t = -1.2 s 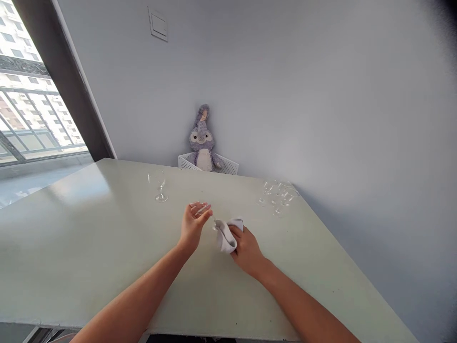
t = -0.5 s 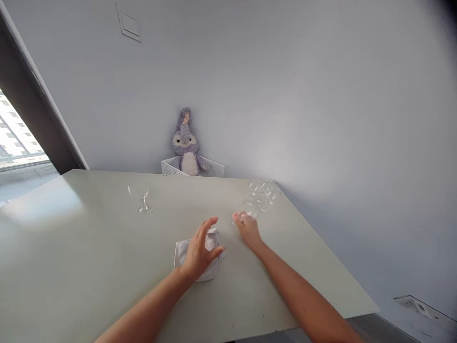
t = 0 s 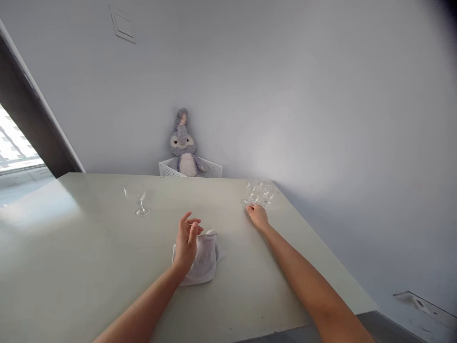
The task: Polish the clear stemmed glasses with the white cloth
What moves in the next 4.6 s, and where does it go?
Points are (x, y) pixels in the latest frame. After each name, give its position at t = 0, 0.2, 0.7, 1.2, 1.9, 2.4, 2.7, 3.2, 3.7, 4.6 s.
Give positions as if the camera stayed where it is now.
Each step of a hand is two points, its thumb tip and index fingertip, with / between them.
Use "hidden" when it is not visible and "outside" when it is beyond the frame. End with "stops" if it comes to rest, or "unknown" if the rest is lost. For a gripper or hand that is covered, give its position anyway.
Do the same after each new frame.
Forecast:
white cloth: (201, 258) (201, 258) (201, 258) (186, 259) (228, 226) (214, 239) (212, 241) (215, 241) (221, 236) (234, 225)
clear stemmed glass: (137, 199) (137, 199) (137, 199) (136, 199) (202, 216) (208, 225) (209, 227) (210, 227) (212, 227) (227, 224)
left hand: (194, 223)/(192, 214) (193, 223)/(191, 214) (144, 215)/(145, 214) (120, 202)/(134, 198) (206, 219)/(202, 206) (216, 237)/(215, 215) (211, 228)/(214, 216) (210, 225)/(215, 219) (207, 230)/(207, 229) (218, 237)/(219, 235)
right hand: (249, 208)/(248, 214) (250, 207)/(250, 212) (247, 220)/(247, 218) (195, 274)/(186, 270) (239, 219)/(230, 220) (225, 226)/(217, 232) (218, 239)/(211, 237) (215, 244)/(211, 242) (227, 225)/(223, 229) (241, 213)/(236, 218)

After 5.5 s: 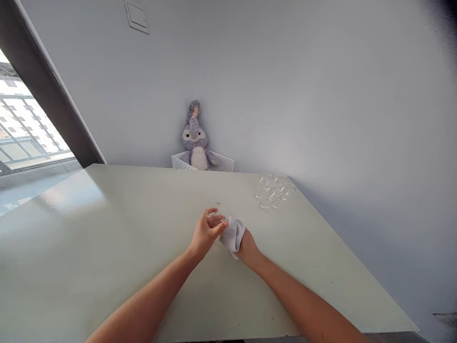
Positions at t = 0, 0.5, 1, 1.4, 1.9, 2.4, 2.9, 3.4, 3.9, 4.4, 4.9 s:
white cloth: (233, 234) (231, 233) (224, 248) (216, 264) (216, 264) (216, 264) (216, 264) (208, 262) (245, 250) (251, 231) (237, 234)
clear stemmed glass: (217, 217) (208, 216) (188, 203) (199, 223) (262, 215) (276, 203) (277, 203) (274, 206) stops
left hand: (227, 222)/(218, 209) (220, 218)/(210, 206) (201, 208)/(185, 199) (217, 227)/(196, 210) (238, 245)/(232, 218) (224, 226)/(219, 206) (206, 214)/(200, 197) (201, 211)/(194, 197) (199, 210)/(192, 197) (200, 211)/(194, 199) (210, 218)/(216, 211)
right hand: (225, 240)/(223, 228) (229, 228)/(227, 219) unknown

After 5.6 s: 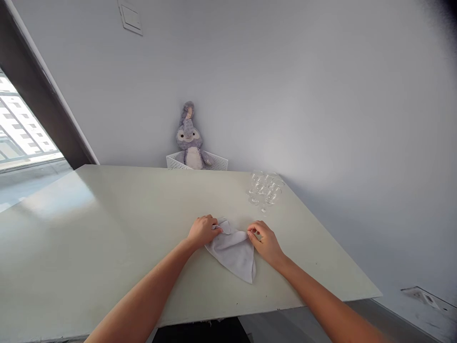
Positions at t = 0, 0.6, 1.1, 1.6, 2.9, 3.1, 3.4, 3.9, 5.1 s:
white cloth: (234, 251) (231, 242) (225, 230) (225, 189) (223, 219) (255, 231) (297, 238) (275, 239) (281, 235)
clear stemmed glass: (266, 198) (266, 198) (266, 198) (266, 198) (266, 198) (266, 198) (266, 198) (266, 198) (225, 203)
left hand: (220, 228)/(217, 229) (211, 215)/(209, 223) (205, 212)/(204, 217) (217, 219)/(221, 211) (238, 263)/(254, 266) (231, 246)/(245, 246) (223, 225)/(230, 219) (206, 214)/(207, 209) (230, 211)/(227, 206)
right hand: (251, 231)/(247, 232) (248, 238)/(255, 242) (247, 237)/(238, 234) (231, 198)/(226, 193) (236, 240)/(226, 227) (269, 251)/(256, 239) (298, 247)/(290, 242) (276, 210)/(279, 205) unknown

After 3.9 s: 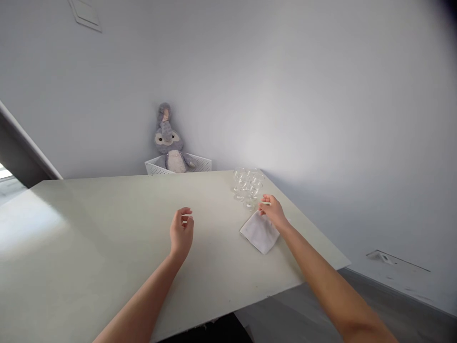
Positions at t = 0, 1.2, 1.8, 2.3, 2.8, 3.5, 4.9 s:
clear stemmed glass: (238, 188) hidden (158, 201) (150, 205) stops
clear stemmed glass: (249, 194) (210, 205) (122, 207) (120, 204) (121, 207) (121, 207) hidden
clear stemmed glass: hidden (237, 182) (237, 182) (238, 184) (204, 196) (125, 225) hidden
clear stemmed glass: hidden hidden hidden hidden hidden (250, 187) (118, 211)
left hand: (190, 218)/(191, 213) (216, 212)/(213, 207) (137, 212)/(132, 207) (131, 217)/(121, 212) (126, 233)/(115, 231) (137, 233)/(131, 226) (129, 227)/(126, 220)

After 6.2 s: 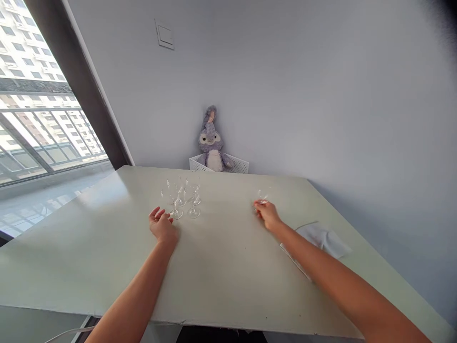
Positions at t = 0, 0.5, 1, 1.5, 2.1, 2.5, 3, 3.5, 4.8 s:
white cloth: (319, 245) (319, 245) (316, 249) (261, 201) (244, 180) (298, 190) (288, 210) (252, 269) (276, 221)
clear stemmed glass: (262, 199) (189, 221) (192, 220) (192, 220) (192, 220) (192, 220) (192, 220) (192, 220) (220, 221)
left hand: (169, 216)/(160, 208) (167, 218)/(159, 211) (164, 215)/(154, 211) (166, 216)/(156, 211) (169, 216)/(159, 212) (164, 214)/(152, 211) (156, 215)/(138, 208) (154, 216)/(136, 207) (213, 212)/(216, 214)
right hand: (255, 205)/(255, 203) (189, 230)/(186, 223) (304, 236)/(306, 229) (250, 209)/(247, 204) (236, 186)/(233, 183) (292, 195)/(296, 189) (281, 218)/(283, 207) (250, 304)/(238, 274) (280, 201)/(277, 206)

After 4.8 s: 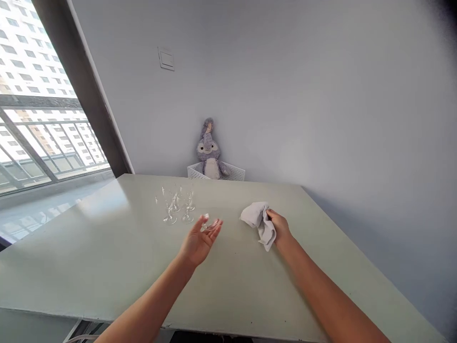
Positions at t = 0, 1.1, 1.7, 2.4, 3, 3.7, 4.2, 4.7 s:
white cloth: (259, 224) (238, 233) (233, 236) (233, 239) (241, 231) (260, 210) (242, 217) (257, 225)
clear stemmed glass: (210, 226) (228, 218) (227, 219) (231, 222) (237, 216) (230, 208) (239, 214) (246, 223)
left hand: (203, 217)/(206, 218) (234, 222)/(236, 212) (237, 225)/(239, 215) (232, 218)/(238, 215) (230, 220)/(233, 212) (222, 216)/(221, 216) (228, 224)/(225, 228) (238, 232)/(240, 223)
right hand: (268, 207)/(266, 211) (245, 223)/(237, 228) (241, 231)/(232, 234) (238, 233)/(232, 235) (241, 230)/(241, 232) (265, 216)/(259, 209) (239, 235)/(236, 218) (263, 210)/(258, 222)

